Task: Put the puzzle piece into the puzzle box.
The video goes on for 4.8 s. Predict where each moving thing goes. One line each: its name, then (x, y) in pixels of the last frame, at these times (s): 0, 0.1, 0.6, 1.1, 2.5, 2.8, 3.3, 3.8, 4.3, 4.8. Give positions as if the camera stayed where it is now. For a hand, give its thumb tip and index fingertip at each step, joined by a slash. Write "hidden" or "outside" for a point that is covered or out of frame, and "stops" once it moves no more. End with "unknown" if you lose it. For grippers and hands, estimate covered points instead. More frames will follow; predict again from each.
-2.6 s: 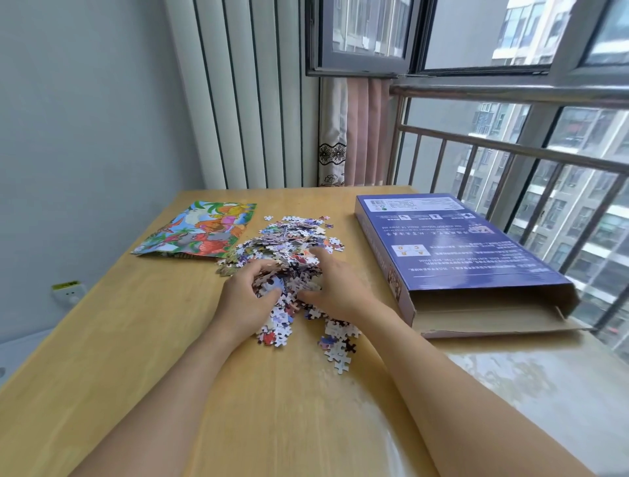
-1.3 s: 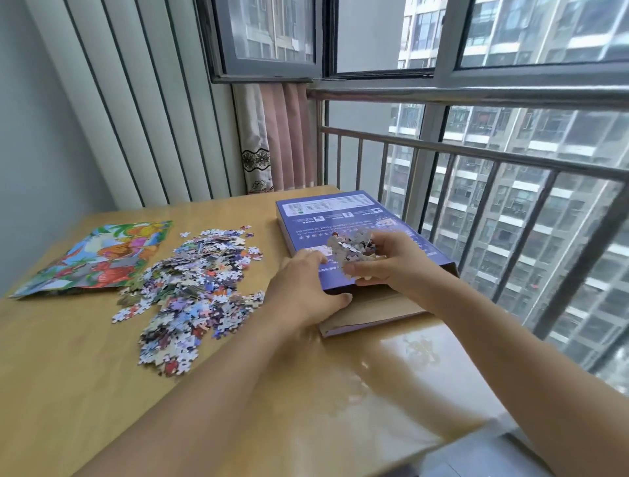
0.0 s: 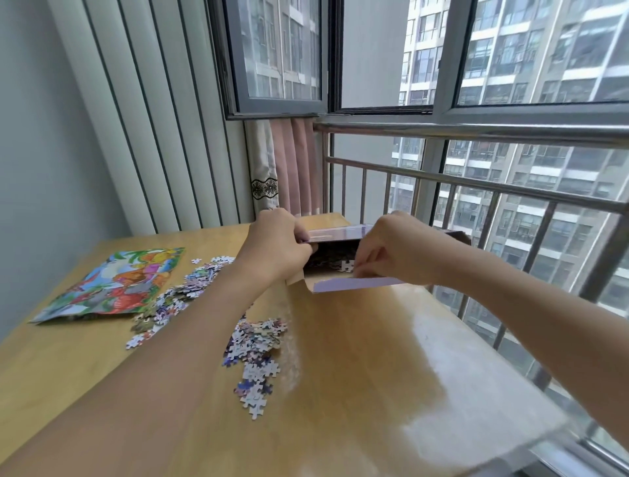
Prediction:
purple puzzle box: (359, 251) (358, 253) (367, 257) (363, 210) (361, 276) stops
handful of puzzle pieces: hidden hidden hidden hidden hidden (213, 343) (218, 309) (199, 333) (188, 337) (213, 305)
left hand: (310, 242)/(311, 239) (310, 247)/(312, 243) (313, 249)/(314, 242) (318, 199)/(315, 188) (190, 334)/(181, 323) (209, 368)/(198, 322) (201, 353)/(194, 326) (194, 341)/(195, 326) (188, 352)/(181, 311) (167, 324)/(176, 309)
right hand: (358, 271)/(357, 269) (355, 281)/(349, 272) (353, 261)/(364, 266) (371, 215)/(348, 205) (246, 395)/(242, 310) (225, 367)/(230, 324) (210, 321)/(212, 288) (201, 369)/(191, 307) (188, 370)/(193, 313) (217, 317)/(209, 299)

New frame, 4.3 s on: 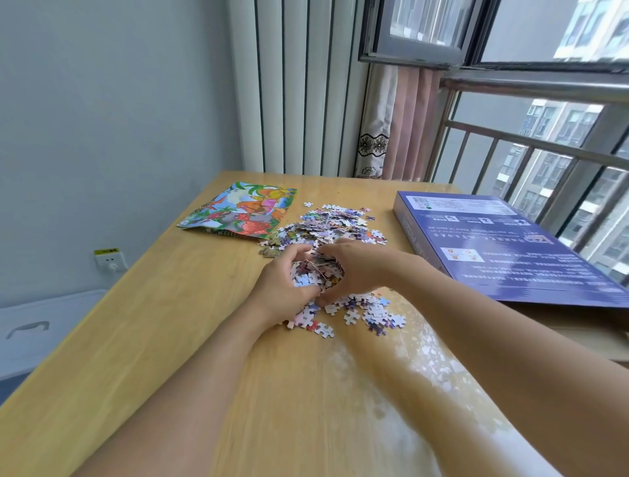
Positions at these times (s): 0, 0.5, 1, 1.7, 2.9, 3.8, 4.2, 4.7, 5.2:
purple puzzle box: (499, 255) (499, 255) (499, 255) (499, 255) (521, 232) (526, 235) (548, 197) (488, 255) (482, 256)
handful of puzzle pieces: (316, 271) (341, 248) (386, 273) (445, 259) (551, 243) (518, 244) hidden hidden hidden
left hand: (318, 286)/(314, 245) (304, 254)/(312, 243) (311, 257)/(315, 243) (404, 256)/(410, 236) (508, 217)/(489, 224) (513, 219)/(492, 226) (552, 184)/(535, 168) (425, 208)/(416, 230) (307, 219)/(299, 211)
right hand: (317, 303)/(318, 251) (345, 260)/(336, 241) (382, 261)/(375, 258) (436, 254)/(431, 255) (579, 244)/(557, 212) (550, 259)/(523, 252) (610, 216)/(588, 215) (559, 342)/(546, 339) (348, 205)/(363, 206)

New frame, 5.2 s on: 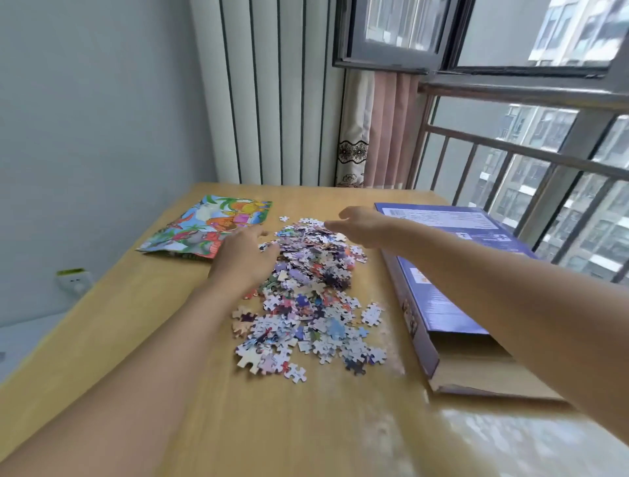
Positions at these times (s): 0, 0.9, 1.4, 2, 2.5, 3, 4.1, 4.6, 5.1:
purple puzzle box: (457, 280) (457, 280) (457, 280) (457, 280) (457, 280) (457, 280) (487, 252) (490, 252) (492, 246)
handful of puzzle pieces: hidden (288, 258) (295, 259) (313, 231) (359, 279) (492, 292) (569, 297) (533, 273) (546, 270)
left hand: (278, 241)/(270, 231) (273, 261)/(266, 243) (270, 270)/(272, 258) (265, 260)/(266, 251) (304, 254)/(309, 249) (445, 317)/(440, 286) (454, 254)/(456, 253) (464, 243)/(467, 248) (465, 225)/(470, 227)
right hand: (323, 225)/(341, 222) (287, 293)/(278, 245) (300, 272)/(295, 252) (309, 251)/(319, 245) (338, 273)/(341, 276) (472, 275)/(463, 277) (553, 291)/(536, 295) (565, 267)/(547, 249) (567, 246)/(584, 288)

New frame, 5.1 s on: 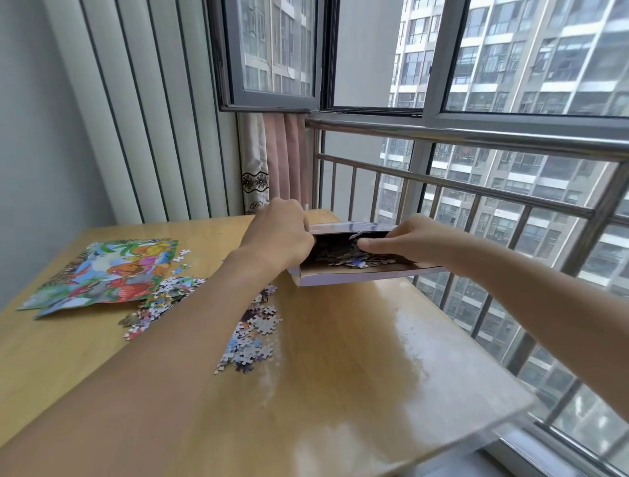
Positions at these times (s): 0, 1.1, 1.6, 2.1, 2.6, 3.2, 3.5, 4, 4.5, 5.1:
purple puzzle box: (354, 248) (356, 250) (340, 209) (349, 271) (353, 276) stops
handful of puzzle pieces: (356, 259) (339, 259) hidden hidden hidden hidden hidden hidden hidden hidden
left hand: (305, 236)/(309, 237) (308, 237)/(311, 241) (307, 187)/(306, 175) (296, 251)/(303, 256) (168, 292)/(160, 282) (128, 292)/(125, 269) (126, 292)/(118, 272) (158, 294)/(165, 283) (165, 306)/(184, 297) (154, 288)/(168, 297)
right hand: (356, 241)/(385, 267) (350, 244)/(361, 258) (392, 197)/(388, 199) (409, 316)/(412, 312) (223, 289)/(237, 262) (197, 255)/(206, 259) (153, 262)/(163, 257) (155, 313)/(160, 301) (172, 385)/(161, 296) (165, 361)/(167, 321)

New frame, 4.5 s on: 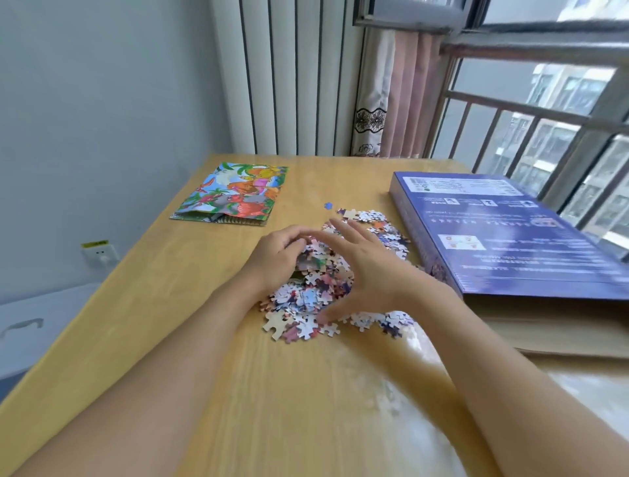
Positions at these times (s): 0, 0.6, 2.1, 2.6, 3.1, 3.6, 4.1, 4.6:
purple puzzle box: (501, 241) (501, 241) (501, 241) (501, 241) (492, 224) (510, 211) (516, 212) (532, 233)
handful of puzzle pieces: hidden (320, 275) (375, 220) (474, 246) (609, 291) (587, 241) (565, 220) hidden
left hand: (302, 239)/(320, 233) (295, 218)/(304, 229) (307, 216)/(316, 223) (440, 268)/(433, 240) (506, 257)/(486, 254) (532, 213)/(508, 223) (538, 192)/(519, 196) (518, 225)/(500, 227)
right hand: (317, 321)/(306, 227) (306, 295)/(304, 254) (351, 225)/(367, 207) (457, 219)/(450, 225) (585, 264)/(572, 263) (591, 232)/(579, 219) outside/(604, 225) (601, 311)/outside

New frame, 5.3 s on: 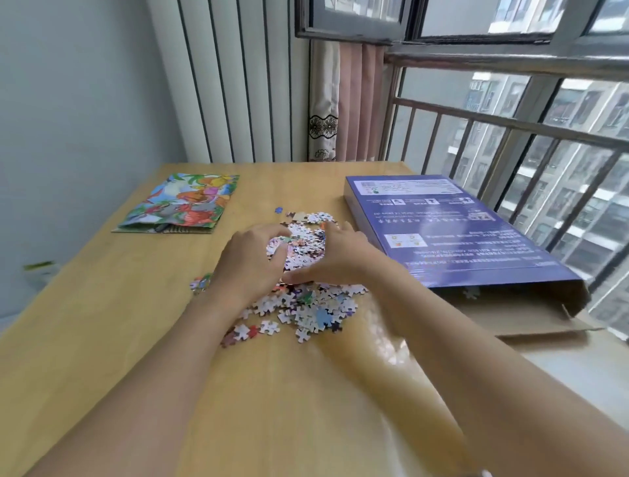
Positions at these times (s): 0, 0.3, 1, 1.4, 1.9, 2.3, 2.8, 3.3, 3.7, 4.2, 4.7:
purple puzzle box: (447, 239) (447, 239) (447, 239) (447, 239) (447, 239) (449, 235) (453, 227) (455, 228) (454, 229) (458, 232) (457, 235)
handful of puzzle pieces: hidden (303, 274) (317, 246) (385, 267) (483, 308) (463, 303) (439, 269) (450, 278) (441, 275) hidden hidden
left hand: (285, 241)/(289, 231) (276, 251)/(273, 238) (276, 233)/(283, 230) (327, 241)/(331, 235) (418, 294)/(412, 265) (401, 281)/(407, 255) (397, 263)/(399, 245) (397, 262)/(400, 253) (395, 263)/(398, 255) (400, 270)/(401, 263) (345, 243)/(354, 241)
right hand: (280, 282)/(325, 229) (285, 305)/(314, 245) (302, 258)/(305, 246) (370, 269)/(370, 255) (476, 305)/(474, 301) (455, 302)/(454, 291) (465, 284)/(460, 278) (470, 290)/(468, 283) (449, 307)/(438, 298) (429, 299)/(417, 276) (412, 262)/(374, 243)

